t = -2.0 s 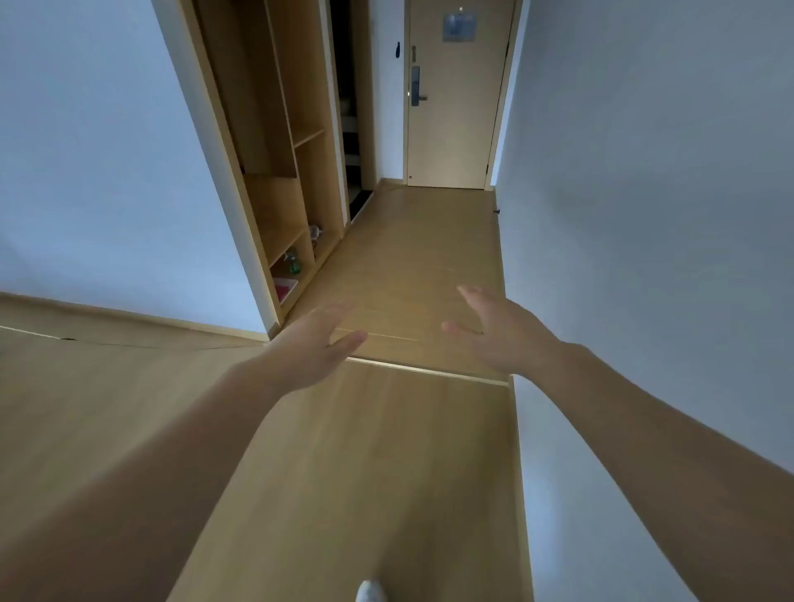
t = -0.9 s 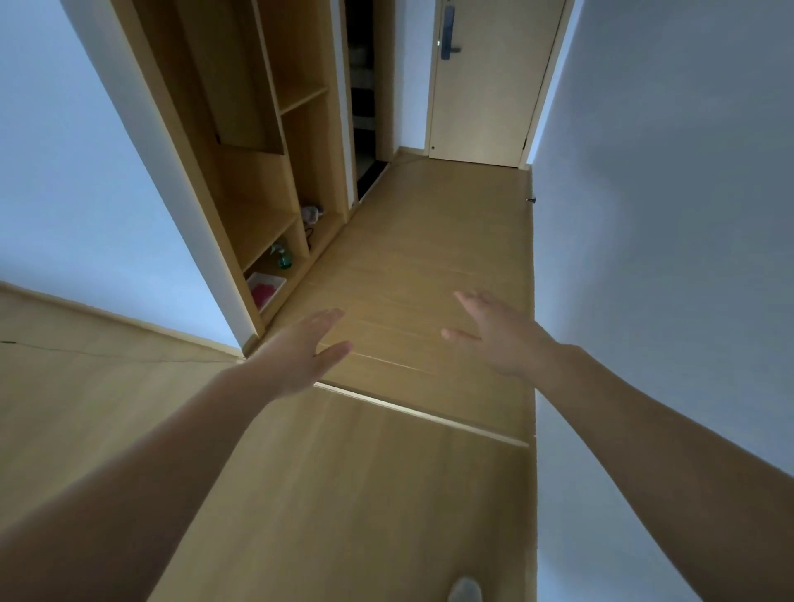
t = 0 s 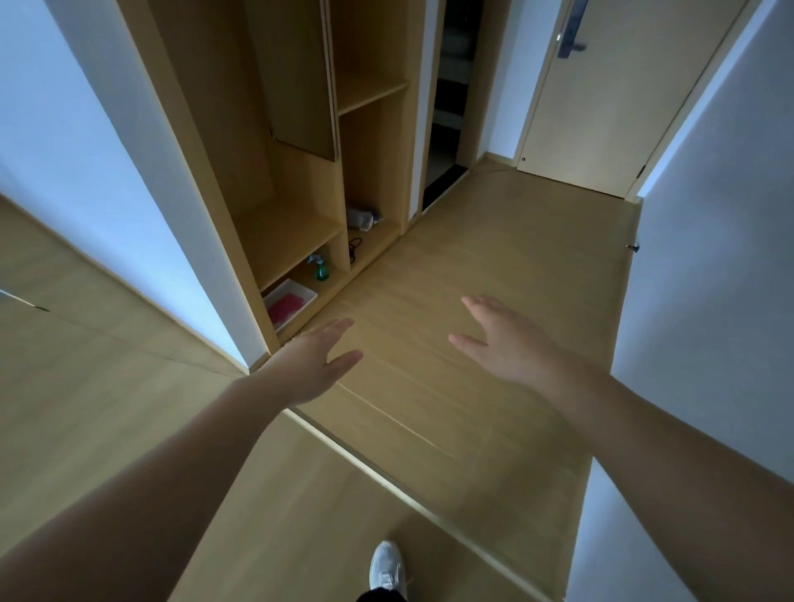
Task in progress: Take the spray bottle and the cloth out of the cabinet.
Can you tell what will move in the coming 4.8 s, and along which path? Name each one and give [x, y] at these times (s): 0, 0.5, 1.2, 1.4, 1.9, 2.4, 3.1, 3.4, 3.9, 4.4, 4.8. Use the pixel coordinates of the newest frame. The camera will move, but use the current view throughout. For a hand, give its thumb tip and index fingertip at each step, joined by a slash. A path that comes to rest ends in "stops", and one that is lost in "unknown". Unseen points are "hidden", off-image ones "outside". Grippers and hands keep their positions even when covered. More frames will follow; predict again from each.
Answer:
left hand: [363, 352]/[356, 320] [356, 249]/[346, 239] [367, 201]/[348, 193] [353, 194]/[335, 186] [303, 156]/[290, 150] [299, 157]/[280, 154] [289, 171]/[272, 167] [301, 211]/[287, 208] [310, 271]/[297, 269] [310, 287]/[298, 282] [310, 287]/[299, 280]
right hand: [449, 330]/[465, 288] [423, 232]/[429, 205] [407, 170]/[398, 157] [385, 163]/[376, 150] [334, 137]/[328, 126] [321, 136]/[310, 129] [309, 164]/[298, 159] [313, 201]/[302, 197] [320, 260]/[311, 256] [322, 281]/[312, 274] [326, 277]/[318, 270]

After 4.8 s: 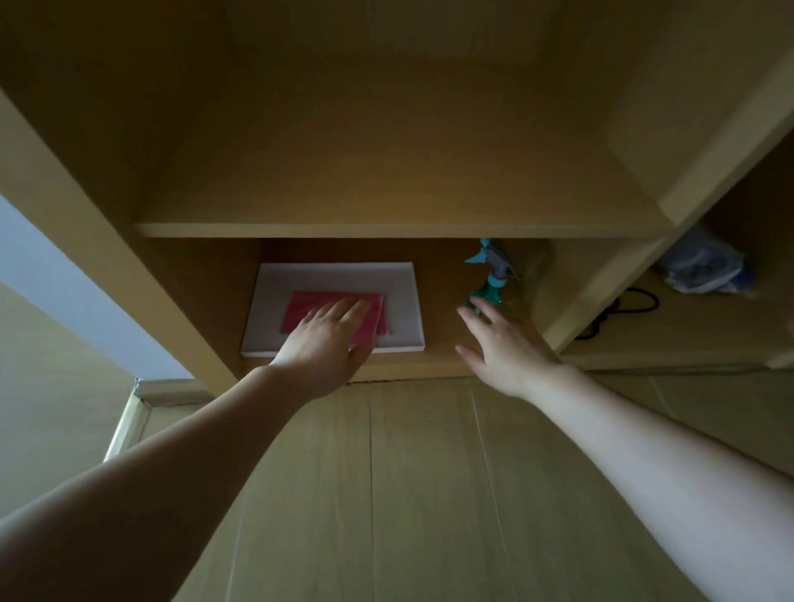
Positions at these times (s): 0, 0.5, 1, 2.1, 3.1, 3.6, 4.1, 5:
teal spray bottle: [491, 281] [491, 281] [484, 296] [314, 376] [235, 417] [232, 421] [288, 398] [355, 267]
pink cloth: [337, 310] [337, 310] [337, 310] [337, 310] [330, 315] [329, 321] [324, 358] [375, 193]
left hand: [373, 336]/[368, 290] [376, 335]/[365, 290] [382, 336]/[374, 292] [313, 354]/[302, 338] [255, 387]/[256, 384] [252, 395]/[257, 384] [298, 372]/[307, 362] [348, 224]/[355, 197]
right hand: [455, 342]/[456, 299] [484, 303]/[494, 253] [500, 290]/[502, 256] [343, 353]/[331, 348] [316, 334]/[321, 305] [343, 315]/[336, 314] [338, 342]/[310, 339] [350, 255]/[339, 173]

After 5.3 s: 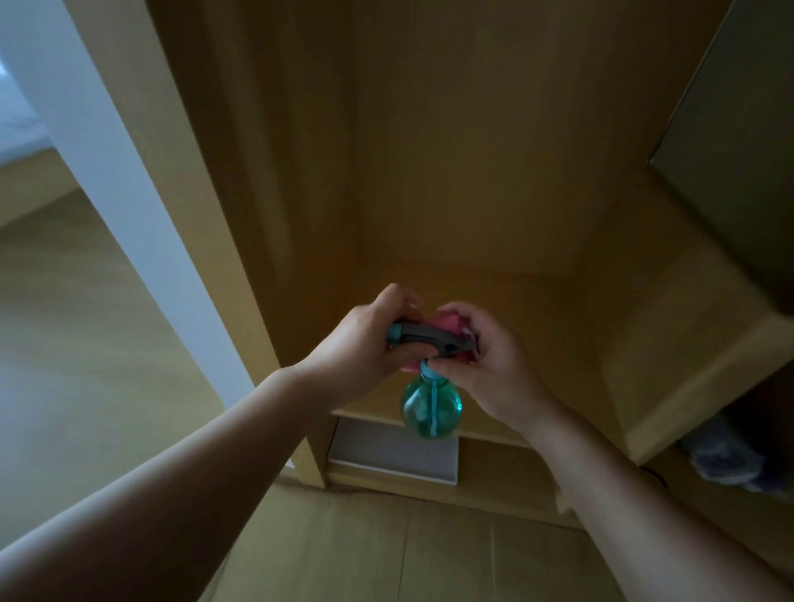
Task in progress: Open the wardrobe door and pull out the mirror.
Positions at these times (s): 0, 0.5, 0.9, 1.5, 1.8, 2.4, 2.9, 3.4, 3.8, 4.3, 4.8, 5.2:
tall framed mirror: [738, 155] [738, 155] [738, 155] hidden outside hidden hidden hidden hidden hidden hidden hidden

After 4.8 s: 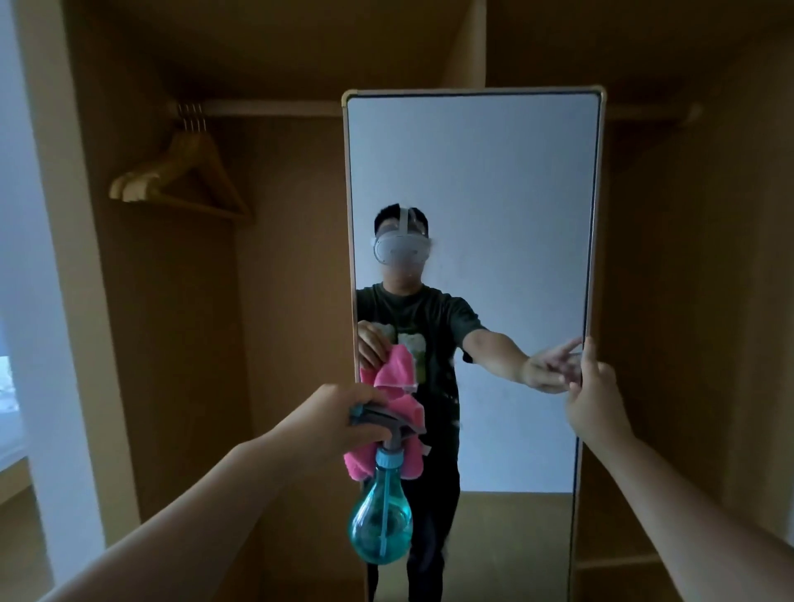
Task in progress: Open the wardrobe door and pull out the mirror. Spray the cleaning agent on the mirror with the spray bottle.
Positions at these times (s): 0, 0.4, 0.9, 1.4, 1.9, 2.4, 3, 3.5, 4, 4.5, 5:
teal spray bottle: [385, 492] [383, 478] [375, 471] [372, 475] [394, 455] [404, 458] [418, 388] [476, 310] [522, 312] [585, 318] [616, 313]
pink cloth: [392, 437] [395, 425] [368, 416] [354, 430] [338, 443] [338, 440] [320, 390] [305, 364] [347, 359] [381, 374] [381, 382]
left hand: [389, 431]/[398, 415] [392, 420]/[398, 404] [375, 410]/[382, 390] [363, 444]/[373, 397] [338, 430]/[353, 412] [355, 394]/[359, 402] [320, 360]/[334, 340] [311, 325]/[299, 320] [345, 312]/[347, 309] [380, 327]/[382, 324] [383, 333]/[386, 333]
right hand: [572, 386]/[590, 340] [448, 425]/[443, 434] [379, 436]/[395, 420] [351, 442]/[370, 412] [377, 395]/[397, 367] [372, 398]/[387, 354] [396, 331]/[388, 309] [453, 253]/[443, 248] [496, 259]/[483, 252] [564, 260]/[560, 256] [591, 252]/[581, 242]

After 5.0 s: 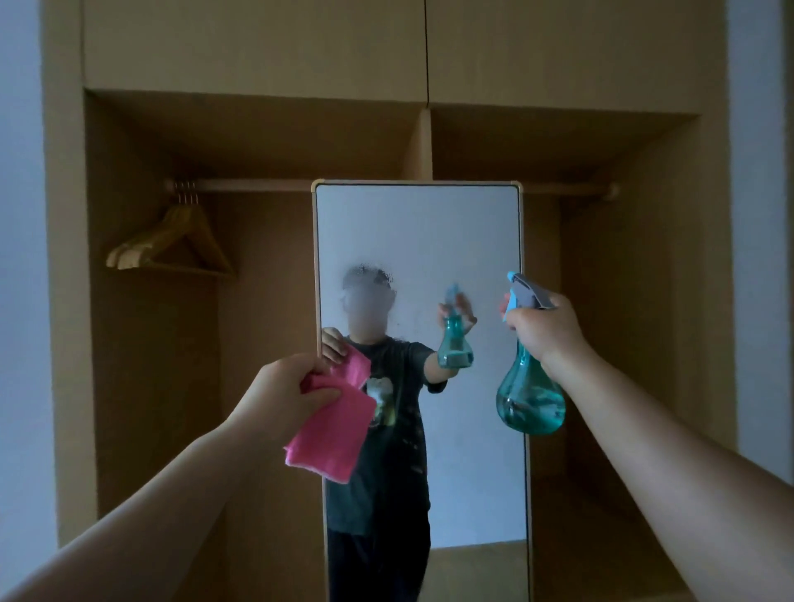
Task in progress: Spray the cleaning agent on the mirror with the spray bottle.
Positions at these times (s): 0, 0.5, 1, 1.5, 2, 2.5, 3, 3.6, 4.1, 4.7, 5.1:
teal spray bottle: [530, 365] [557, 389] [565, 423] [578, 506] [579, 523] [515, 517] [493, 523] [472, 549] outside outside outside
pink cloth: [331, 428] [307, 451] [335, 462] [360, 502] [349, 510] [312, 519] [307, 559] outside outside outside outside
left hand: [335, 385]/[336, 385] [317, 410]/[315, 408] [337, 420]/[340, 415] [359, 455]/[362, 452] [351, 462]/[354, 460] [314, 471]/[314, 470] [305, 505]/[305, 505] outside/[299, 558] outside outside outside
right hand: [507, 315]/[500, 307] [527, 326]/[526, 313] [536, 365]/[527, 347] [546, 444]/[538, 426] [545, 451]/[540, 447] [489, 463]/[484, 459] [465, 471]/[453, 457] [437, 487]/[429, 487] [444, 561]/[432, 546] outside outside

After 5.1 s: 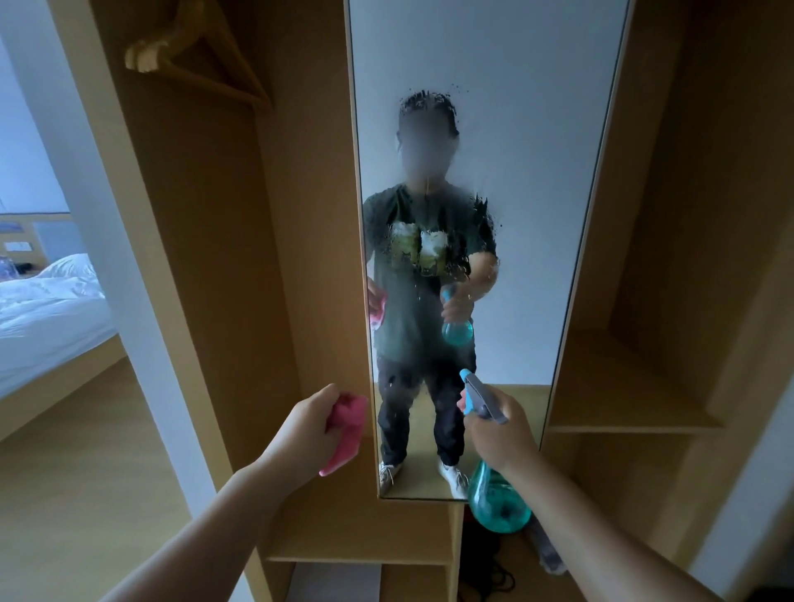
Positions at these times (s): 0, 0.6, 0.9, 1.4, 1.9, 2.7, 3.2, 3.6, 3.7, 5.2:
teal spray bottle: [494, 463] [547, 477] [570, 472] [609, 488] [606, 526] [607, 573] [583, 569] [544, 567] [530, 561] [503, 597]
pink cloth: [345, 431] [379, 433] [393, 433] [417, 438] [416, 462] [409, 505] [399, 508] [372, 515] [366, 517] [387, 561]
left hand: [331, 419]/[351, 413] [369, 421]/[394, 412] [384, 424]/[409, 408] [403, 430]/[435, 420] [414, 453]/[432, 438] [409, 499]/[420, 471] [399, 503]/[409, 474] [377, 512]/[384, 480] [373, 511]/[379, 482] [389, 555]/[398, 529]
right hand: [470, 414]/[461, 409] [517, 423]/[510, 417] [545, 425]/[535, 413] [580, 431]/[570, 422] [579, 479]/[564, 457] [572, 513]/[562, 504] [554, 526]/[537, 504] [512, 520]/[512, 521] [501, 522]/[502, 516] [480, 558]/[469, 543]

